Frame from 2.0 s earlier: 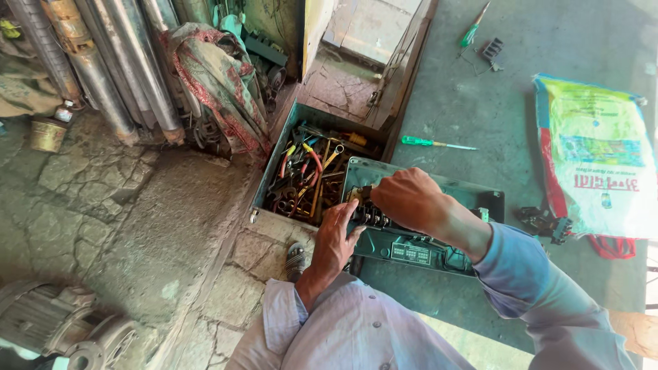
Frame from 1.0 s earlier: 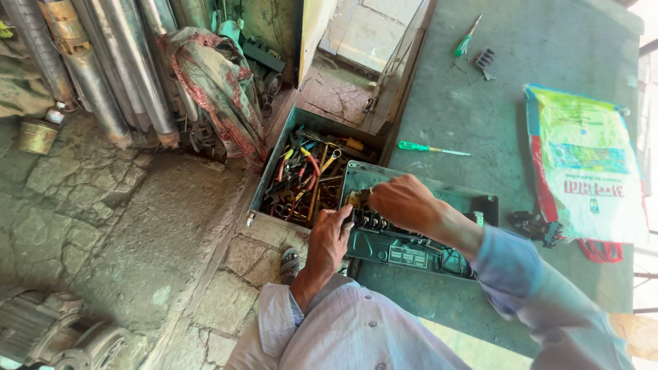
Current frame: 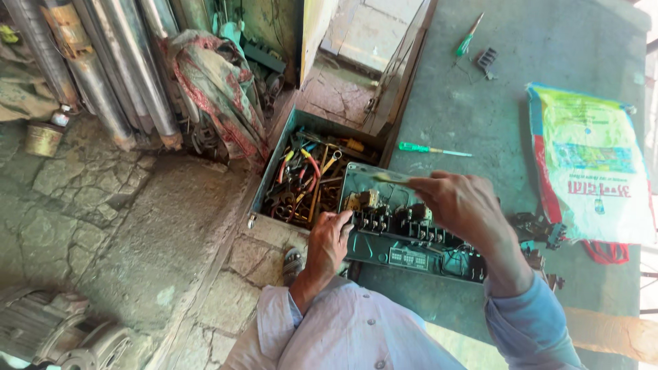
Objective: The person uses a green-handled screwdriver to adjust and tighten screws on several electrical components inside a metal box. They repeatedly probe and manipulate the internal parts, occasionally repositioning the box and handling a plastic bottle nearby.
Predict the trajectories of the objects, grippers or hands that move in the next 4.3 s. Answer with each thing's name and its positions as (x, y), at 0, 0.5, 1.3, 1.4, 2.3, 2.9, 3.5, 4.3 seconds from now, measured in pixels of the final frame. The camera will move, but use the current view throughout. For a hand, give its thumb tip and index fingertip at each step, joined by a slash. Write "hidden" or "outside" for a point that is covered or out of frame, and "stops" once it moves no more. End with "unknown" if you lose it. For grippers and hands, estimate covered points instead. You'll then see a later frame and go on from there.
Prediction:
small green cleaning brush: (396, 180) (380, 217) hidden hidden hidden (365, 224) (363, 226) (360, 230)
left hand: (350, 228)/(349, 214) (347, 223)/(341, 207) (348, 236)/(331, 204) (346, 236)/(331, 206) (343, 233)/(338, 211) stops
right hand: (417, 201)/(401, 191) (401, 221)/(390, 212) (354, 219)/(361, 218) (349, 213)/(348, 212) (356, 209)/(359, 209) (394, 226)/(377, 216) (410, 232)/(390, 205) (384, 260)/(373, 233)

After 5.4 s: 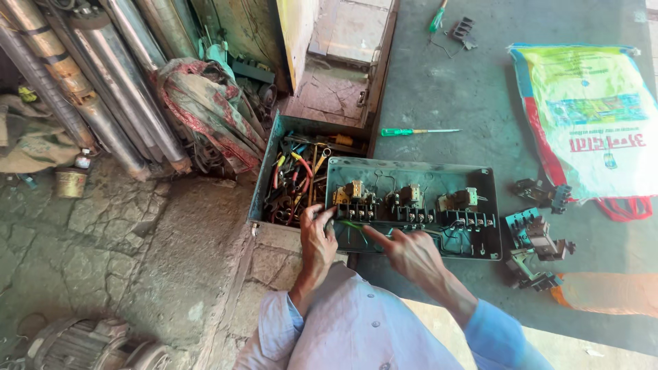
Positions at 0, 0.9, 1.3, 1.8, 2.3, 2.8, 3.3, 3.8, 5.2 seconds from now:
small green cleaning brush: (356, 226) (366, 231) (343, 220) (338, 194) hidden hidden hidden (363, 198) (374, 217)
left hand: (331, 224)/(332, 208) (329, 224)/(329, 205) (326, 225)/(323, 201) (326, 220)/(313, 190) (327, 221)/(310, 189) (336, 223)/(326, 204) (334, 218)/(323, 198) (336, 217)/(326, 200) (334, 221)/(327, 202)
right hand: (396, 252)/(373, 227) (391, 248)/(368, 225) (381, 241)/(357, 221) (364, 199)/(350, 194) (327, 201)/(336, 202) (351, 203)/(355, 204) (355, 205)/(361, 208) (387, 210)/(375, 207) (401, 234)/(386, 213)

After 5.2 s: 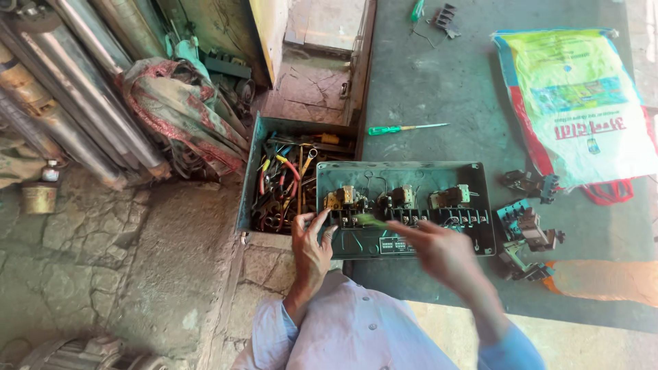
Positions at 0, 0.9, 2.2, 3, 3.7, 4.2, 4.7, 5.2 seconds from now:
small green cleaning brush: (377, 222) (401, 229) (378, 237) (386, 225) (403, 225) (415, 224) (414, 246) (419, 240)
left hand: (334, 226)/(325, 207) (358, 230)/(349, 209) (348, 233)/(355, 211) (371, 234)/(364, 201) (362, 229)/(355, 203) (373, 232)/(367, 207) (390, 237)/(387, 217) (400, 238)/(397, 220)
right hand: (407, 237)/(390, 218) (438, 249)/(414, 222) (430, 261)/(407, 234) (425, 235)/(410, 218) (412, 224)/(399, 221) (444, 247)/(427, 227) (437, 271)/(428, 251) (428, 272)/(424, 255)

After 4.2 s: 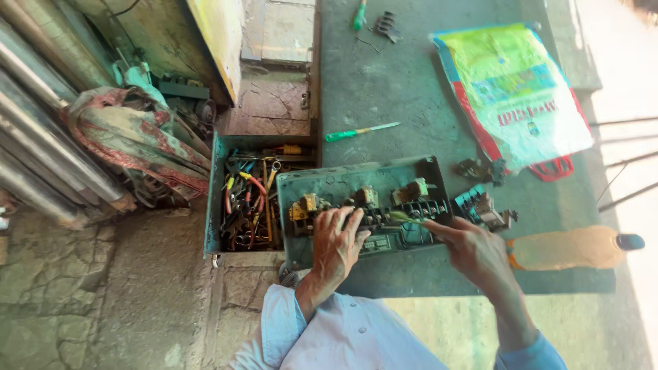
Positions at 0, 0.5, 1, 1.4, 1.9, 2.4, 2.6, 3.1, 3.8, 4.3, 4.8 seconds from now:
small green cleaning brush: (407, 219) (410, 240) (413, 234) (433, 229) hidden hidden hidden (444, 215) (455, 231) (457, 234) (461, 246)
left hand: (368, 232)/(359, 209) (385, 234)/(380, 216) (394, 234)/(389, 217) (395, 234)/(387, 217) (392, 228)/(385, 212) (387, 227)/(381, 211) (386, 229)/(379, 212) (411, 234)/(410, 206) (420, 232)/(418, 223) (423, 236)/(422, 225) (418, 228)/(416, 227)
right hand: (438, 236)/(418, 219) (435, 261)/(423, 243) (426, 264)/(420, 248) (453, 269)/(445, 245) (440, 216)/(445, 222) (426, 209)/(432, 214) (430, 216)/(438, 221) (480, 230)/(451, 223) (485, 247)/(465, 234) (493, 256)/(468, 238) (498, 265)/(473, 244)

